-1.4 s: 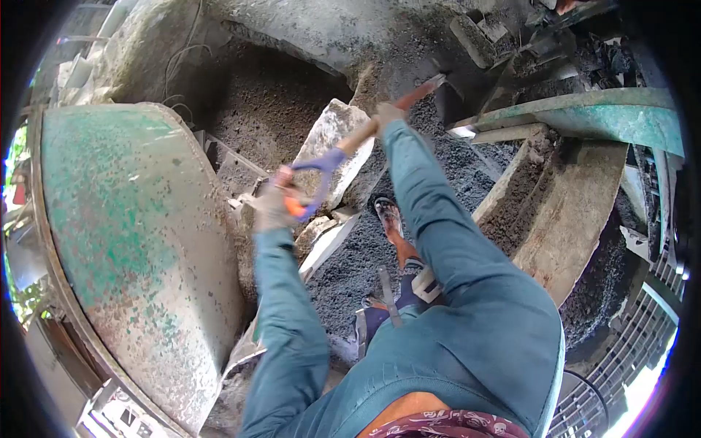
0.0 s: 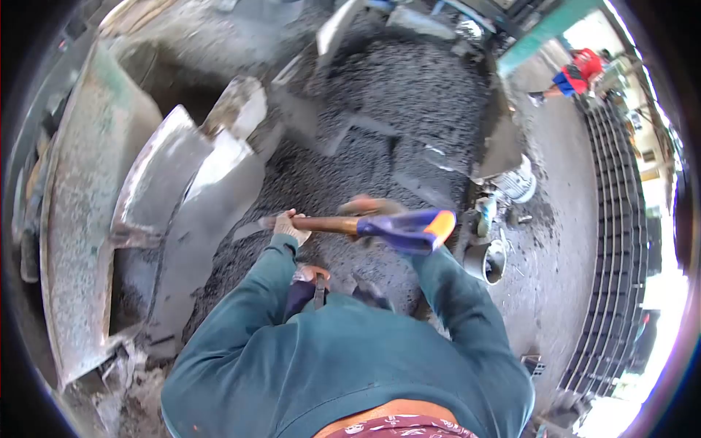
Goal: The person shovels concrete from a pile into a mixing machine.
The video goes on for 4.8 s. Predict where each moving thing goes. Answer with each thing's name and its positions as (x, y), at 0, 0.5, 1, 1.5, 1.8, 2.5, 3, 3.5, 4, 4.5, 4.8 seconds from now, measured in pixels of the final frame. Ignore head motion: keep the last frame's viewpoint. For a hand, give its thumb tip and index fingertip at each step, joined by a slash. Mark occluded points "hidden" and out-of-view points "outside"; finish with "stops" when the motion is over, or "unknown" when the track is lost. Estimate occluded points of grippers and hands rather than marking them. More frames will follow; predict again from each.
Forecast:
shovel with wooden shaft and blue grip: (323, 224) (388, 259) (445, 199) (463, 161) (466, 213) (460, 230) (525, 213) (556, 307) (564, 179) (477, 150) (478, 216)
left hand: (290, 210)/(293, 215) (430, 289)/(427, 290) (463, 212)/(460, 207) (465, 116)/(458, 117) (490, 241)/(485, 238) (473, 218)/(467, 219) (514, 132)/(504, 141) (544, 239)/(552, 274) (453, 107)/(497, 134) (449, 75)/(448, 85) (507, 188)/(496, 195)
right hand: (374, 221)/(356, 214) (465, 370)/(464, 370) (460, 378)/(456, 379) (475, 308)/(472, 303) (445, 383)/(444, 382) (432, 379)/(432, 377) (527, 362)/(528, 352) unknown

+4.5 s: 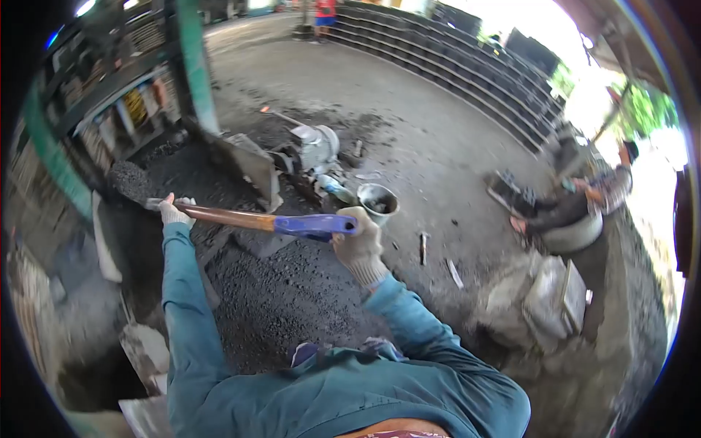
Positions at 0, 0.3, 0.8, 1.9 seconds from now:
shovel with wooden shaft and blue grip: (225, 217) (281, 241) (366, 345) outside
left hand: (172, 192)/(178, 199) (253, 216)/(259, 227) (324, 376)/(333, 373) outside
right hand: (342, 221)/(346, 217) (406, 254)/(402, 258) (411, 252)/(401, 244) outside

